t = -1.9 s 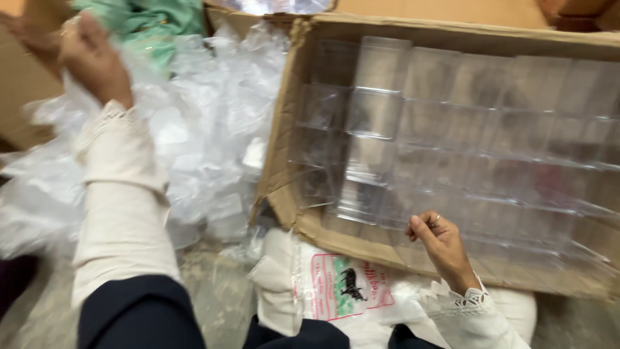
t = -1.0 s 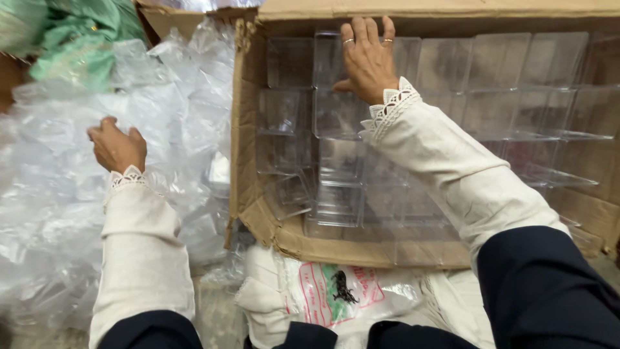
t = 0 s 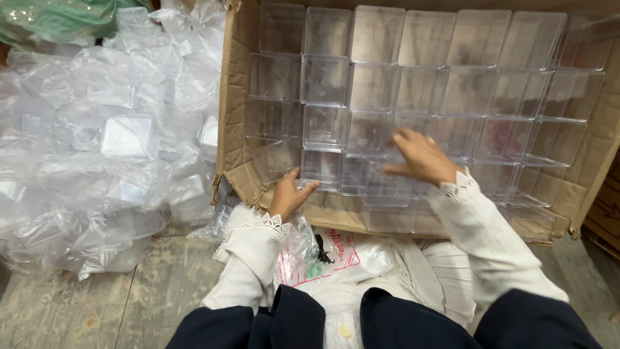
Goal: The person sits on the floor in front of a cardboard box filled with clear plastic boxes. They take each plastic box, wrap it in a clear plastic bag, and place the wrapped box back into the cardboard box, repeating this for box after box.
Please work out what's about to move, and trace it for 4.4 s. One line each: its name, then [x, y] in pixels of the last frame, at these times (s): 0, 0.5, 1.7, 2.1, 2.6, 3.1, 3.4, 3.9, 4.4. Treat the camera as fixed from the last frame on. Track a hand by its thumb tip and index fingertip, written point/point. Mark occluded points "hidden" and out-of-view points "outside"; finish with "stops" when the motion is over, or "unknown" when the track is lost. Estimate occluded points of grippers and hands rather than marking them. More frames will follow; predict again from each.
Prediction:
clear plastic box: [327, 32] [323, 77] hidden hidden hidden hidden hidden hidden hidden
clear plastic box half: hidden hidden [319, 171] [319, 171] [282, 164] [274, 167] [317, 210] [348, 220] [344, 214]
left hand: [316, 183]/[298, 169] [320, 189]/[301, 171] [362, 188]/[335, 165] [318, 184]/[302, 171] [240, 219]/[233, 214] [236, 213]/[233, 210] [255, 215]/[251, 210] [278, 170]/[261, 155] [282, 167]/[260, 156]
right hand: [383, 170]/[389, 141] [316, 104]/[324, 64] [438, 185]/[474, 175] [406, 205]/[428, 191] [270, 170]/[282, 152] [269, 180]/[277, 155] [333, 227]/[324, 211] [360, 243]/[352, 222] [343, 223]/[342, 203]

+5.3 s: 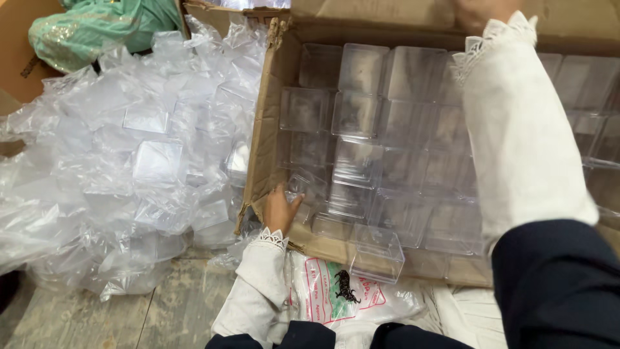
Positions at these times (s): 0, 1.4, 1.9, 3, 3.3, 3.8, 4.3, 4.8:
clear plastic box half: [305, 192] [337, 208] [328, 209] [334, 262] [318, 279] [344, 280] [356, 291] [345, 303]
clear plastic box half: hidden [444, 201] [445, 224] [352, 298] [354, 313] [365, 293] [383, 295] [372, 302]
left hand: [303, 197]/[285, 187] [333, 205]/[318, 186] [320, 192]/[313, 188] [323, 284]/[321, 234] [302, 290]/[315, 240] [336, 309]/[333, 228] [360, 329]/[346, 233] [352, 328]/[342, 257]

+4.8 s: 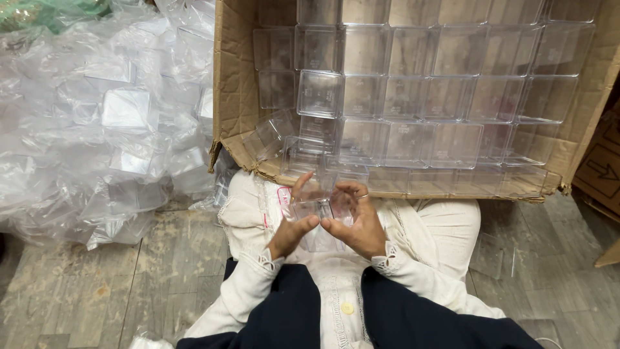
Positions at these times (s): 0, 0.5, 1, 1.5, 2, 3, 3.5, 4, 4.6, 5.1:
clear plastic box half: [310, 202] [297, 231] [279, 223] [301, 163] stops
clear plastic box half: [336, 204] [323, 233] [306, 232] [302, 158] stops
clear plastic box half: [275, 133] [275, 133] [275, 133] [275, 133] [249, 131] [218, 158] [313, 194] [328, 202] [322, 208] [314, 241]
clear plastic box half: hidden hidden hidden hidden [358, 144] [279, 144] [346, 192] [356, 201] [346, 209] [342, 239]
left hand: [317, 220]/[309, 173] [290, 217]/[307, 202] [282, 235]/[278, 190] [266, 155]/[256, 130] [247, 128]/[230, 118] [211, 174]/[222, 179] [329, 212]/[321, 171] [338, 227]/[329, 182] [328, 227]/[316, 178] [312, 214]/[331, 211]
right hand: [323, 224]/[337, 187] [322, 261]/[320, 208] [315, 233]/[306, 180] [309, 163]/[317, 138] [337, 154]/[345, 136] [284, 148]/[278, 115] [337, 225]/[355, 170] [346, 233]/[356, 179] [341, 238]/[350, 184] [338, 275]/[342, 210]

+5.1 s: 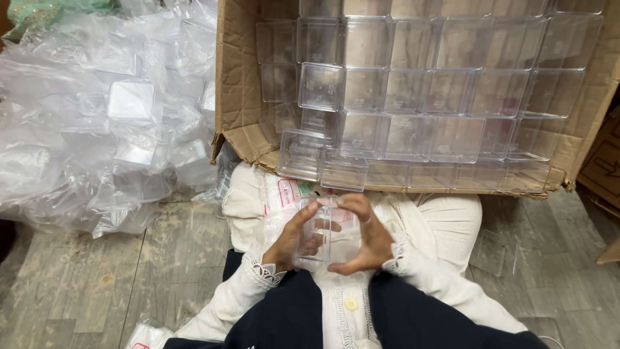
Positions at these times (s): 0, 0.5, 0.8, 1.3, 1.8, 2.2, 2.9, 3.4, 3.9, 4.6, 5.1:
clear plastic box half: [313, 233] [317, 205] [317, 207] [343, 169] [294, 105] [311, 95] [308, 84] [316, 107] stops
clear plastic box half: [342, 233] [345, 207] [344, 209] [359, 171] [303, 105] [310, 98] [309, 86] [312, 95] [315, 105] stops
clear plastic box: hidden hidden hidden [277, 83] [277, 83] [276, 82] [248, 50] [272, 52] [320, 60] stops
clear plastic box: hidden hidden hidden hidden hidden hidden hidden hidden hidden [286, 97] [265, 100]
crumpled clear plastic bag: hidden hidden hidden [267, 166] [283, 155] [266, 138] [256, 130] [264, 128] hidden hidden [253, 143]
left hand: [311, 205]/[331, 204] [330, 226]/[325, 185] [330, 225]/[326, 187] [291, 174]/[284, 149] [297, 161]/[284, 149] [291, 101]/[280, 97] [243, 67]/[251, 82] [270, 67]/[270, 82] [292, 83]/[282, 94] [281, 136]/[259, 122] [267, 105]/[242, 90]
right hand: [336, 266]/[341, 201] [337, 237]/[344, 192] [334, 234]/[345, 197] [360, 196]/[363, 161] [306, 125]/[301, 84] [326, 125]/[327, 83] [325, 105]/[337, 57] [324, 103]/[330, 71] [404, 138]/[413, 121] [381, 156]/[386, 141] [373, 154]/[377, 139]

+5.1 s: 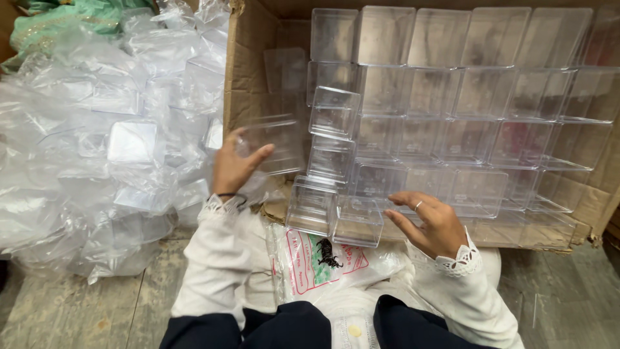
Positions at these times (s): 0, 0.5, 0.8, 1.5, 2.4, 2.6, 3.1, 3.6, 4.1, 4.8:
clear plastic box: [272, 144] [281, 122] [276, 118] [285, 134] [274, 125] [305, 205] [424, 133] [392, 140] stops
clear plastic box: hidden hidden hidden hidden hidden hidden hidden hidden [266, 189] [281, 188]
crumpled clear plastic bag: [260, 189] [265, 186] [244, 202] [258, 192] [247, 189] [244, 189] [252, 186] [258, 191] [257, 203] [238, 214]
left hand: [275, 152]/[248, 132] [257, 147]/[245, 147] [271, 212]/[266, 203] [265, 154]/[261, 140] [285, 133]/[252, 106] [299, 213]/[275, 178] [316, 189]/[298, 172] [310, 203]/[290, 183] [276, 195]/[274, 190] [301, 201]/[287, 200]
right hand: [390, 216]/[394, 198] [391, 198]/[393, 183] [266, 134]/[270, 113] [356, 107]/[347, 78] [408, 202]/[422, 172] [342, 238]/[362, 183] [431, 136]/[454, 109] [383, 174]/[403, 148] [319, 249]/[323, 217] [326, 283]/[317, 265]

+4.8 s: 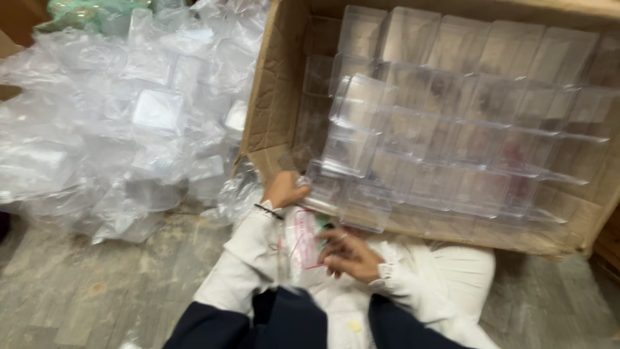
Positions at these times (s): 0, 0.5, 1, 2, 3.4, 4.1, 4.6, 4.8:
clear plastic box: [291, 173] [269, 179] [326, 222] [323, 251] [313, 167] hidden hidden hidden
crumpled clear plastic bag: [247, 192] [242, 191] hidden hidden [289, 216] [297, 212] [302, 176] [304, 164]
left hand: [309, 187]/[295, 186] [269, 187]/[255, 185] [325, 242]/[314, 204] [315, 233]/[327, 218] [287, 197]/[282, 203] [317, 201]/[303, 174] [292, 172]/[297, 138] [306, 171]/[299, 139]
right hand: [327, 262]/[320, 246] [310, 302]/[311, 258] [324, 252]/[347, 201] [339, 290]/[346, 219] [329, 233]/[352, 190] [337, 222]/[332, 211] [351, 230]/[353, 219] [360, 233]/[361, 222]

